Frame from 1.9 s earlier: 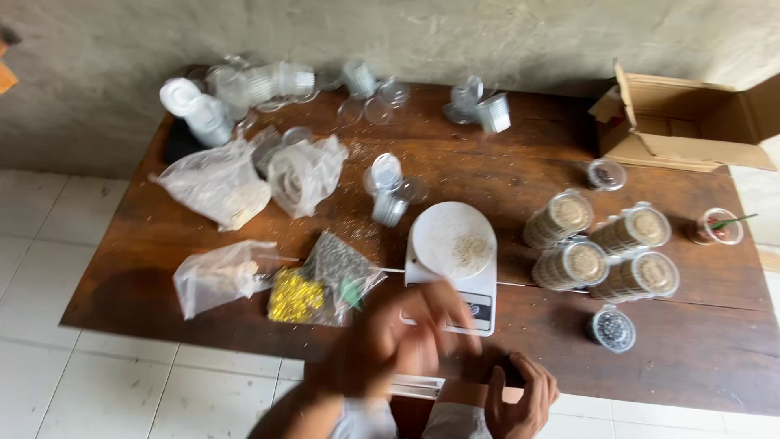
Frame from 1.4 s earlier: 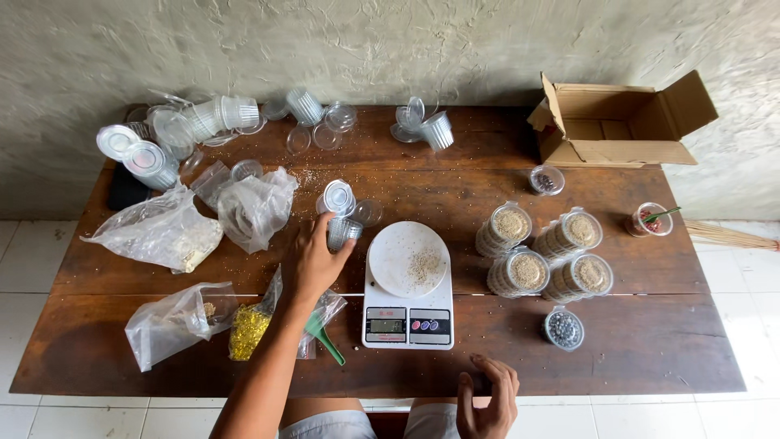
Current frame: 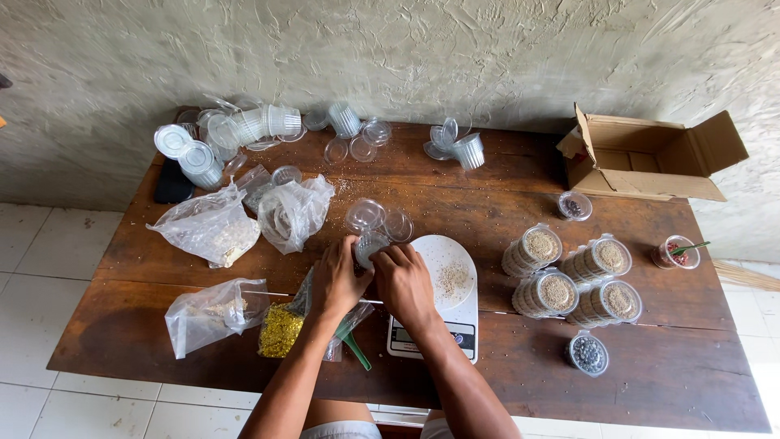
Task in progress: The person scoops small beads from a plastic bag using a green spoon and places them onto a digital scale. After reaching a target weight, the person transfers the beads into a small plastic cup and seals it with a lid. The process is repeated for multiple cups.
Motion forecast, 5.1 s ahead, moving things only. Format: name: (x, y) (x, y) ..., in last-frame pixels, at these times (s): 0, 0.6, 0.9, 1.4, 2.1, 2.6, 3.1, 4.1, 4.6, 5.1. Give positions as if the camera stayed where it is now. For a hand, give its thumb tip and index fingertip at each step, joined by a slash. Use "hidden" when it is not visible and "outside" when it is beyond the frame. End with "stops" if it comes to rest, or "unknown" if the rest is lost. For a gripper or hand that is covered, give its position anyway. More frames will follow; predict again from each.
green plastic spoon: (351, 343) (351, 343) (351, 343) (344, 343) (350, 336) (364, 326) stops
clear plastic cup with hinged lid: hidden hidden (361, 260) (315, 316) (293, 306) (300, 303) (308, 303) (301, 299) (306, 293) (294, 293)
short stack of clear lidded cups: (369, 248) (376, 242) (382, 231) stops
left hand: (370, 271)/(357, 241) (366, 276)/(351, 238) (367, 292)/(342, 244) (326, 332)/(303, 294) (316, 318)/(293, 289) (320, 316)/(302, 285) (326, 318)/(306, 286) (320, 313)/(301, 280) (316, 307)/(302, 275) (311, 305)/(296, 270)
right hand: (373, 265)/(371, 263) (391, 259)/(382, 257) (376, 274)/(369, 273) (361, 343)/(354, 329) (356, 356)/(362, 350) (365, 340)/(368, 343) (367, 352)/(369, 349) (374, 343)/(376, 341) (371, 336)/(368, 325) (343, 322)/(341, 320)

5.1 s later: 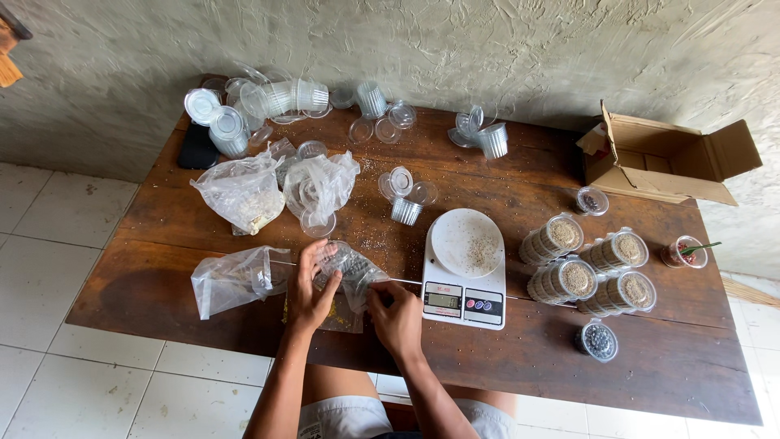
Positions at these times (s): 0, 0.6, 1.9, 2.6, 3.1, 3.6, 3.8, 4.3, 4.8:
green plastic spoon: (386, 296) (386, 300) (506, 275) (492, 256) (491, 256) (484, 286) (433, 326) (410, 307) (396, 297)
clear plastic cup with hinged lid: (327, 260) (330, 260) (460, 256) stops
plastic bag of silver beads: (353, 272) (360, 273) (391, 278) (391, 278) (391, 278) (391, 278) (391, 278) (382, 271) (372, 269)
left hand: (343, 272)/(327, 238) (349, 271)/(328, 240) (476, 271)/(465, 241) (469, 272)/(462, 241) (467, 273)/(463, 240) (410, 283)/(407, 256) (345, 302)/(363, 272) (365, 314)/(378, 279) (366, 305)/(372, 284)
right hand: (370, 292)/(367, 290) (396, 304)/(393, 305) (527, 292)/(522, 296) (507, 273)/(505, 271) (506, 275)/(506, 270) (513, 308)/(507, 308) (462, 334)/(459, 337) (424, 324)/(428, 333) (406, 322)/(410, 324)

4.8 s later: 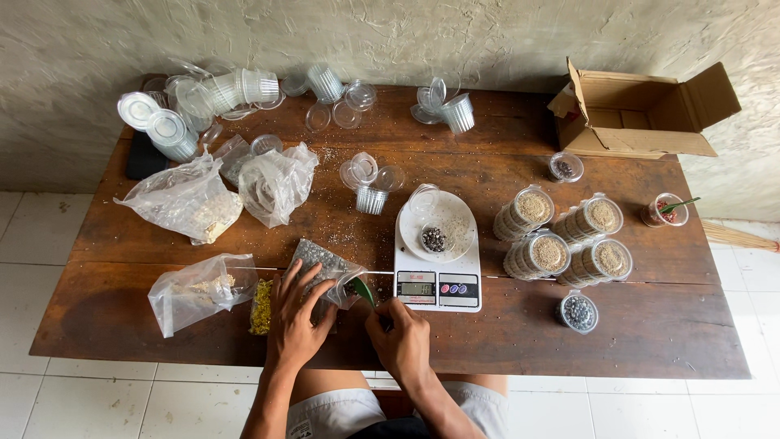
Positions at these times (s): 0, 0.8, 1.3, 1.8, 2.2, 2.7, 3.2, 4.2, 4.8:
green plastic spoon: (363, 291) (350, 299) (387, 299) (463, 246) (459, 243) (459, 239) (421, 283) (383, 318) (381, 302)
left hand: (332, 304)/(335, 281) (329, 304)/(329, 284) (328, 311)/(327, 279) (439, 270)/(413, 230) (447, 260)/(427, 226) (448, 258)/(430, 225) (351, 310)/(352, 302) (361, 331)/(359, 327) (316, 315)/(316, 305)
right hand: (376, 315)/(380, 318) (364, 306)/(371, 309) (412, 309)/(419, 318) (480, 266)/(484, 270) (470, 261)/(474, 267) (469, 261)/(471, 262) (438, 307)/(437, 308) (405, 338)/(406, 341) (401, 319)/(405, 327)

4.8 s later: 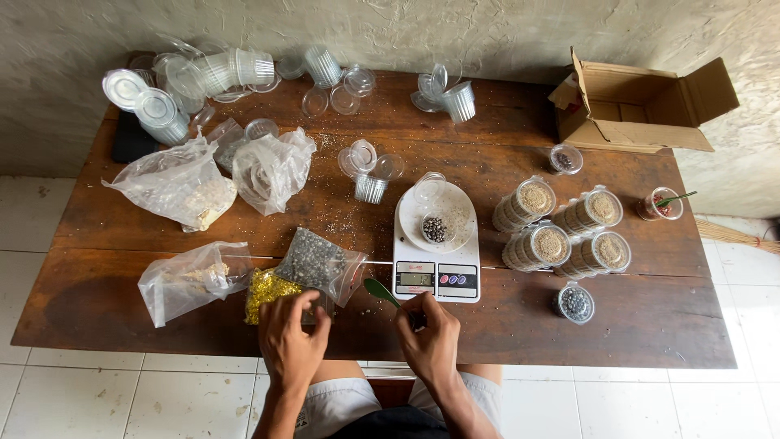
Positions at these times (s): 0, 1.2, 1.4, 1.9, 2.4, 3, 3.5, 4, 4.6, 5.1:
green plastic spoon: (383, 293) (354, 290) (365, 292) (368, 291) (375, 289) (452, 263) (462, 239) (462, 232) (461, 231) (461, 242)
left hand: (315, 305)/(316, 295) (310, 281)/(311, 266) (306, 280)/(308, 268) (307, 280)/(311, 271) (307, 281)/(308, 271) (409, 266)/(393, 236) (460, 251)/(437, 222) (455, 251)/(435, 220) (451, 249)/(433, 220) (418, 258)/(405, 232)
right hand: (403, 310)/(407, 318) (364, 295)/(366, 297) (379, 298)/(385, 304) (384, 299)/(389, 304) (393, 301)/(401, 308) (473, 285)/(476, 290) (475, 257)/(478, 260) (471, 253)/(474, 257) (466, 253)/(471, 256) (473, 271)/(474, 271)

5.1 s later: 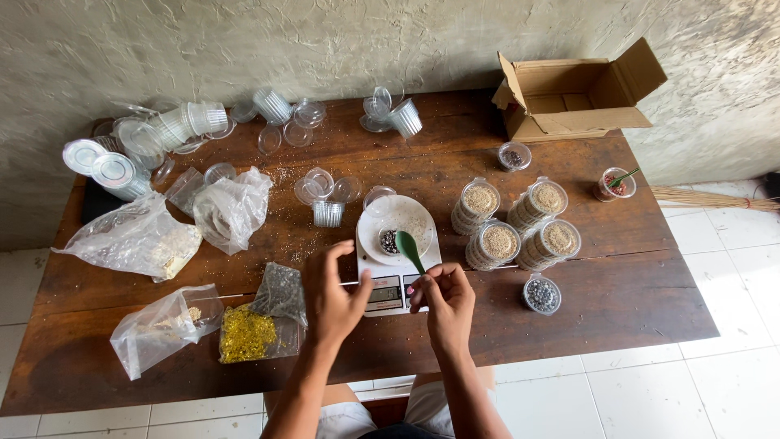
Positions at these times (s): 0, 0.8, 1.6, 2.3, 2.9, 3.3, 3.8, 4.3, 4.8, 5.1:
green plastic spoon: (409, 251) (318, 301) (301, 312) (330, 311) (356, 310) (413, 276) (410, 245) (415, 238) (410, 237) (413, 243)
plastic bag of silver beads: (283, 293) (300, 293) (299, 292) (302, 291) (301, 292) (294, 295) stops
left hand: (367, 272)/(352, 250) (284, 316)/(277, 281) (266, 315)/(265, 288) (265, 313)/(265, 289) (271, 316)/(260, 285) (347, 296)/(324, 263) (408, 259)/(376, 222) (401, 257)/(375, 219) stops
right hand: (424, 277)/(425, 277) (336, 323)/(335, 316) (309, 320)/(303, 315) (350, 314)/(344, 311) (387, 315)/(377, 312) (444, 289)/(433, 284) (435, 259)/(429, 248) (433, 258)/(431, 248) (429, 260)/(426, 249) (428, 264)/(428, 251)

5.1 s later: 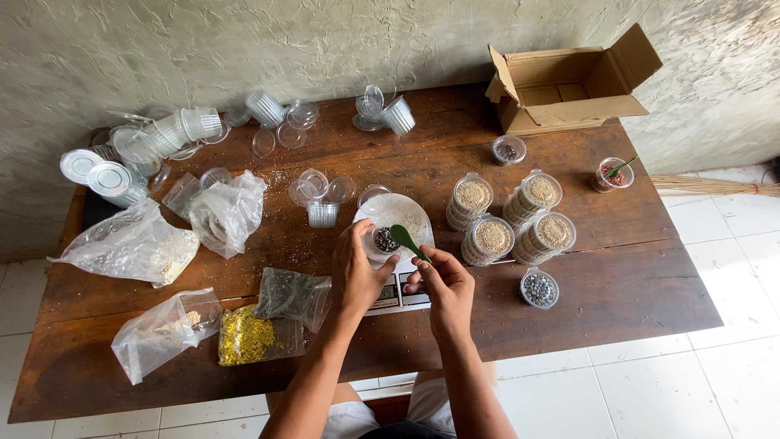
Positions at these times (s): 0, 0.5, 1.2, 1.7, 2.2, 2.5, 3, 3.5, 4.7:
green plastic spoon: (406, 241) (367, 308) (315, 309) (311, 307) (330, 311) (338, 310) (352, 309) (410, 253) (401, 235)
left hand: (396, 259)/(368, 220) (279, 304)/(270, 280) (267, 316)/(256, 290) (259, 312)/(261, 293) (261, 311)/(254, 291) (262, 311)/(255, 291) (259, 315)/(249, 294) (373, 278)/(339, 244) (394, 253)/(362, 217)
right hand: (421, 262)/(421, 249) (389, 321)/(385, 308) (320, 316)/(319, 306) (315, 312)/(311, 302) (349, 322)/(345, 312) (358, 322)/(354, 310) (378, 321)/(373, 310) (440, 276)/(435, 262) (417, 264)/(419, 250)

